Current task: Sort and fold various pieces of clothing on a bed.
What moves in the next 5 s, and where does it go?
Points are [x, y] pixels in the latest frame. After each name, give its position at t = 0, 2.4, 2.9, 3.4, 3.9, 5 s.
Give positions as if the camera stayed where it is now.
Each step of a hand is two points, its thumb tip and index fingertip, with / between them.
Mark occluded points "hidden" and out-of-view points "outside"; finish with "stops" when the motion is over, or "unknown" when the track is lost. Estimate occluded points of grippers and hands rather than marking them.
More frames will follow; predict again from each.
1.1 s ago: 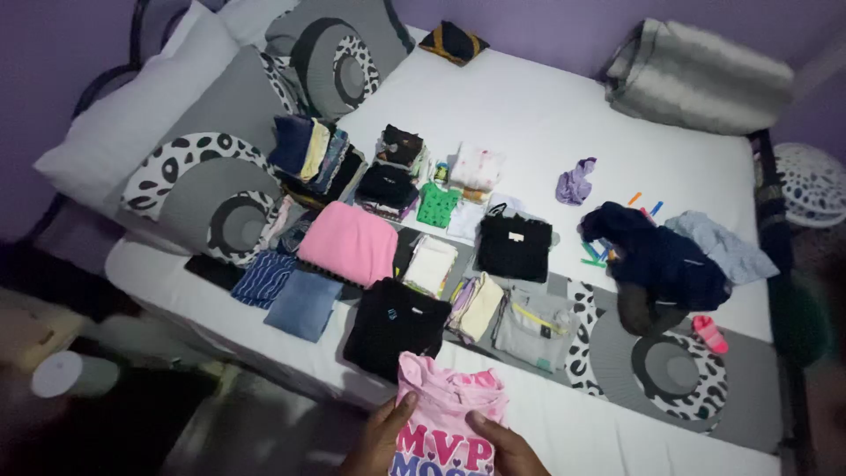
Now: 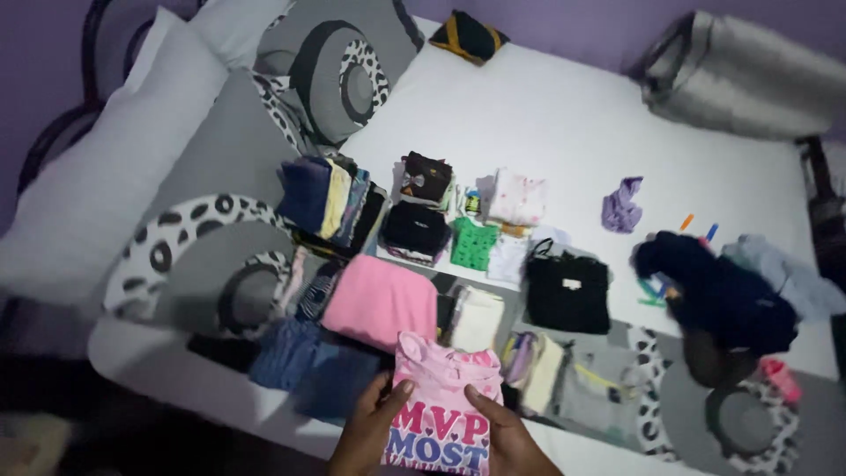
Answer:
pink M.V.P. print shirt: [443, 410] [471, 373] [457, 214] [454, 228] [450, 228] hidden
bunch of folded clothes with brown bow shirt on top: [426, 177] [438, 178] [425, 134] [442, 163] [443, 182] [443, 178]
left hand: [407, 385]/[414, 380] [430, 185]/[428, 190] [416, 145]/[419, 146] [434, 178]/[436, 182] [439, 197]/[441, 195] [444, 213]/[438, 197]
right hand: [465, 388]/[431, 388] [484, 396]/[498, 376] [466, 214]/[462, 216] [461, 211]/[459, 210] [478, 195]/[480, 197] [432, 208]/[426, 179]

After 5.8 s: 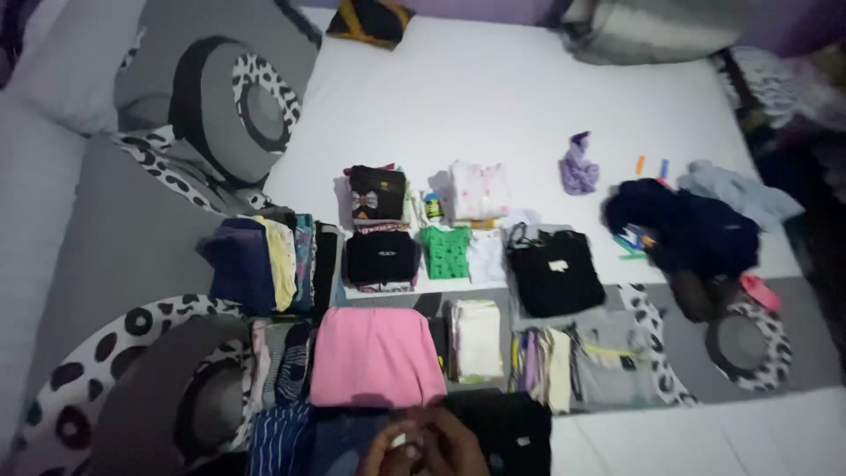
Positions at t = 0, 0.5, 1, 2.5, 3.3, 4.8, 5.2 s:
navy jacket with white trim: [687, 231] [687, 231] [687, 231] [687, 231] [682, 216] [832, 384] outside
left hand: [409, 444]/[408, 423] outside outside [845, 460]/[831, 447] [801, 401]/[784, 391] outside outside
right hand: [425, 432]/[419, 416] outside outside outside [663, 286]/[663, 258] [762, 352]/[749, 350] outside

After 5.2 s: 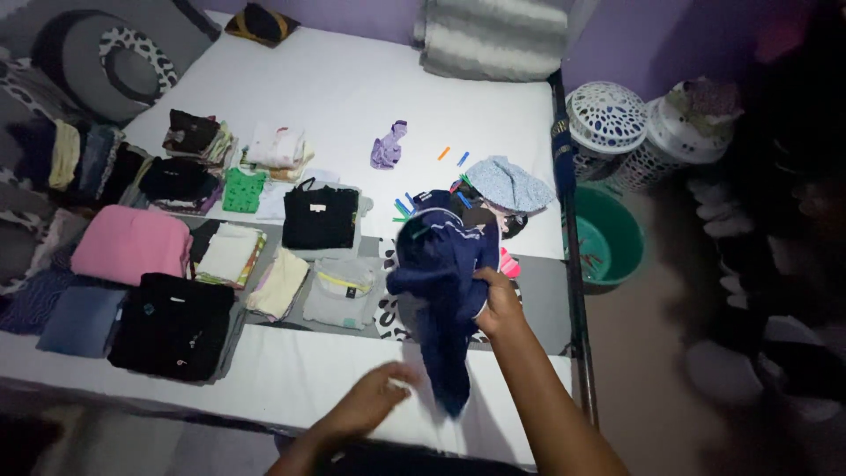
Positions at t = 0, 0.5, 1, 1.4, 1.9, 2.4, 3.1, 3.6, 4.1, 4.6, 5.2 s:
navy jacket with white trim: [443, 278] [444, 349] [473, 355] [459, 332] [453, 330] [449, 326] [427, 364] [459, 374] [429, 355] [448, 381] [408, 376]
green clothespin: hidden hidden hidden [392, 286] [416, 251] stops
left hand: [407, 392]/[414, 380] [417, 309]/[414, 293] [402, 406]/[409, 408] [383, 290]/[388, 290] [445, 313]/[463, 298] [467, 315]/[461, 280] [456, 310]/[440, 286] [499, 451]/[514, 420] [449, 371]/[452, 336] [449, 381]/[453, 341] [385, 315]/[402, 320]
right hand: [474, 274]/[460, 260] [480, 332]/[463, 316] [522, 341]/[507, 321] [497, 339]/[486, 327] [502, 278]/[477, 291] [493, 269]/[485, 266] [469, 332]/[467, 323] [431, 321]/[439, 293] [430, 322]/[432, 302] [426, 330]/[419, 324] [423, 376]/[416, 348]

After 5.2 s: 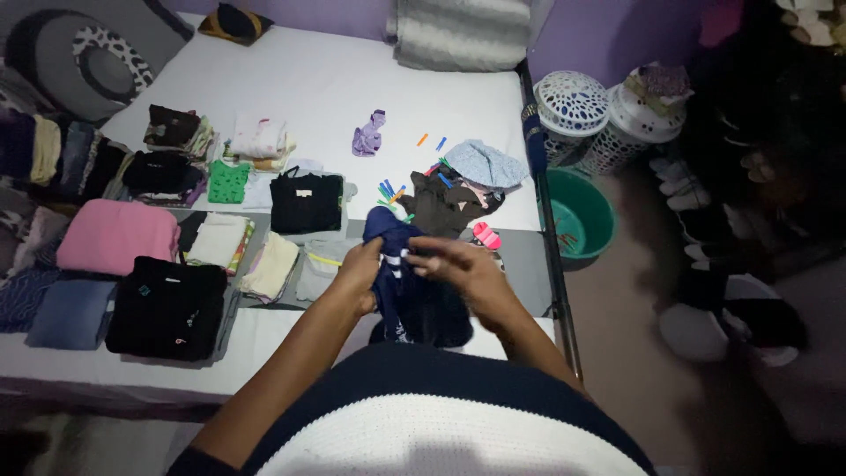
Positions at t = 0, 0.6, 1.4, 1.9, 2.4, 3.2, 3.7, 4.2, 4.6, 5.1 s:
navy jacket with white trim: [412, 291] [428, 276] [420, 276] [427, 277] [422, 276] [405, 261] [407, 282] [481, 243] [477, 246] [422, 278]
left hand: [387, 241]/[403, 246] [419, 267]/[406, 254] [406, 265]/[412, 261] [424, 272]/[424, 264] [422, 261]/[432, 264] [392, 269]/[391, 255] [420, 258]/[415, 246] [378, 244]/[370, 241] [434, 251]/[433, 236] [457, 193]/[462, 194]
right hand: [430, 262]/[421, 246] [446, 268]/[450, 244] [434, 273]/[437, 246] [452, 255]/[447, 245] [442, 250]/[434, 247] [561, 163]/[560, 164] [450, 242]/[469, 178] [532, 193]/[530, 170] [523, 197]/[516, 155] [456, 245]/[460, 190]

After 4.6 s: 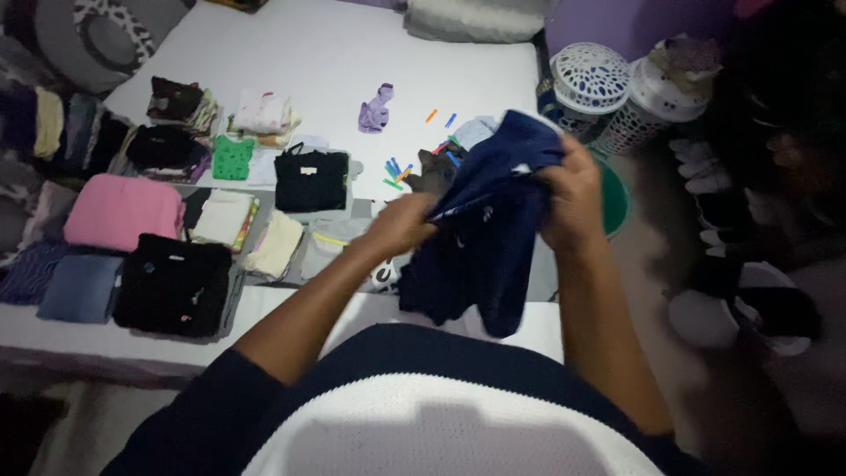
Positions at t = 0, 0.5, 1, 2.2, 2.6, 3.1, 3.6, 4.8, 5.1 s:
navy jacket with white trim: [482, 227] [426, 258] [436, 258] [433, 270] stops
left hand: [439, 233]/[438, 218] [463, 172]/[468, 174] [422, 202]/[434, 200] [421, 233]/[429, 236] [412, 238]/[419, 232] [411, 240]/[420, 237] [413, 243]/[419, 244] [412, 238]/[424, 239] [425, 235]/[430, 230]
right hand: [531, 177]/[525, 133] [461, 226]/[467, 169] [449, 239]/[454, 206] [462, 224]/[449, 223] [431, 257]/[432, 237] [435, 255]/[433, 247] [435, 260]/[434, 245] [437, 255]/[438, 237] [451, 249]/[445, 241]

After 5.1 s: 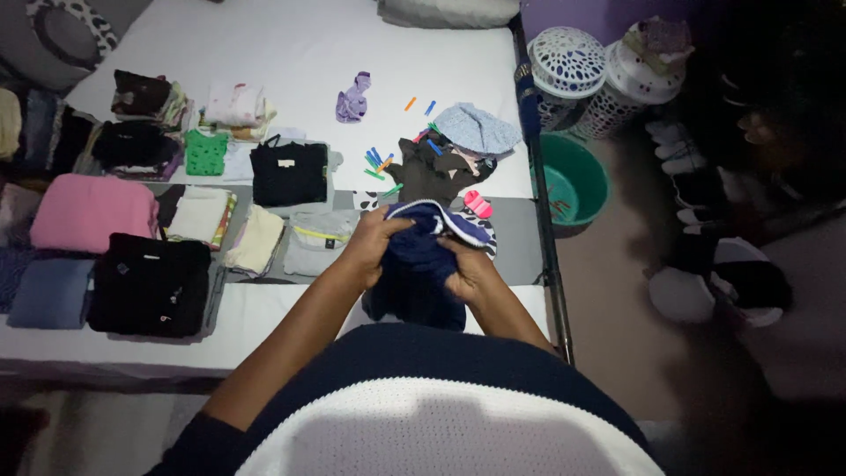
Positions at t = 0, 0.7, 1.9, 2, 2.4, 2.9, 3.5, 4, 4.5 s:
navy jacket with white trim: [418, 262] [425, 268] [424, 241] [426, 243] [405, 220] [417, 238] [443, 231] [414, 237] [430, 214]
left hand: [412, 224]/[417, 218] [429, 230]/[439, 234] [350, 216]/[279, 183] [417, 252]/[358, 189] [406, 171]/[401, 145] [376, 200]/[382, 178] [365, 213]/[366, 222] [348, 204]/[352, 183] [367, 170]/[376, 180]
right hand: [439, 237]/[433, 229] [446, 258]/[426, 240] [479, 191]/[445, 193] [466, 185]/[436, 181] [459, 189]/[486, 134] [453, 189]/[463, 162] [524, 158]/[544, 144] [524, 181]/[539, 172] [499, 168]/[492, 170]

